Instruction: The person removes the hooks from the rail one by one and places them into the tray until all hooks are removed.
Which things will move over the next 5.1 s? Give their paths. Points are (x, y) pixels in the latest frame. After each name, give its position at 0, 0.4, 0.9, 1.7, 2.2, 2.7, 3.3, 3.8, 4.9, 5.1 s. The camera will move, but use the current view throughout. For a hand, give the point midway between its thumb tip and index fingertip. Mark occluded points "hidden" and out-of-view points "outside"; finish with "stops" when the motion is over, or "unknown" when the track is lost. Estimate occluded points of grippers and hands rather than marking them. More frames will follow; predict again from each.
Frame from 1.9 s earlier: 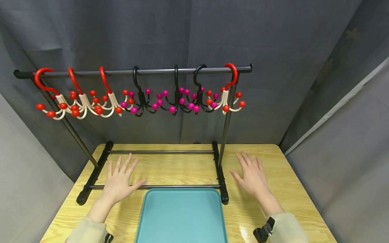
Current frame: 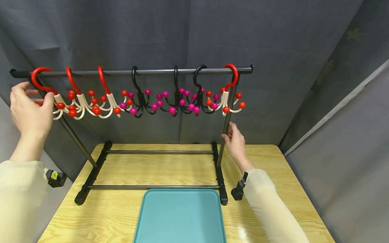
red and white multi-prong hook: (57, 98) (56, 98) (61, 98) (53, 90) (64, 93) (61, 99) (47, 109) (48, 108) (56, 118) (56, 117)
left hand: (48, 87) (47, 82) (60, 86) (50, 78) (60, 77) (60, 80) (45, 92) (44, 94) (47, 110) (47, 109)

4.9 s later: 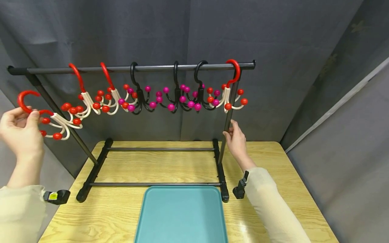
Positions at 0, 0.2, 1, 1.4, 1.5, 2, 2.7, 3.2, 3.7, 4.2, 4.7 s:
red and white multi-prong hook: (54, 117) (54, 116) (64, 123) (72, 136) (74, 139) (86, 151) (112, 164) (134, 171) (159, 183) (183, 192) (201, 196)
left hand: (44, 108) (44, 107) (57, 116) (66, 128) (69, 131) (84, 144) (111, 156) (133, 162) (160, 174) (185, 185) (203, 190)

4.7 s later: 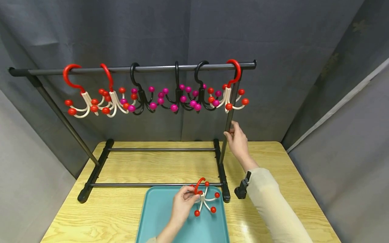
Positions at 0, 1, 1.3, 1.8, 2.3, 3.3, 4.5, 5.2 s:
red and white multi-prong hook: (202, 196) (211, 197) stops
red and white multi-prong hook: (85, 96) (85, 96) (85, 96) (85, 96) (85, 96) (85, 96) (86, 96) (75, 94)
left hand: (204, 191) (212, 192) (210, 190) (185, 177) (154, 159) (92, 113) (78, 78) (67, 76)

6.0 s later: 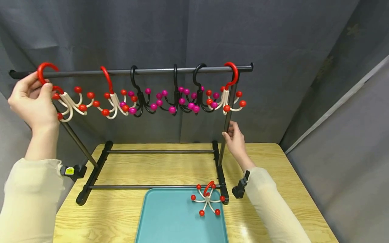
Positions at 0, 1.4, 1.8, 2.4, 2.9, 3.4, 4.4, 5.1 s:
red and white multi-prong hook: (64, 96) (99, 158) (115, 167) (136, 178) (158, 185) (175, 191) (190, 197) (189, 199)
left hand: (54, 81) (95, 143) (113, 153) (138, 164) (159, 172) (177, 178) (193, 187) (189, 190)

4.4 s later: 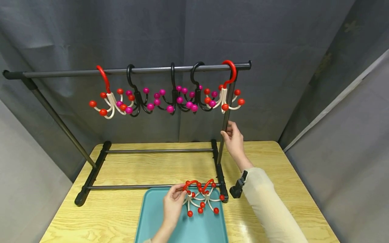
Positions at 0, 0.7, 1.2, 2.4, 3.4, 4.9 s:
red and white multi-prong hook: (111, 97) (111, 97) (111, 97) (111, 97) (111, 97) (99, 91)
left hand: (192, 186) (188, 189) (171, 180) (114, 115) (115, 81) (100, 77)

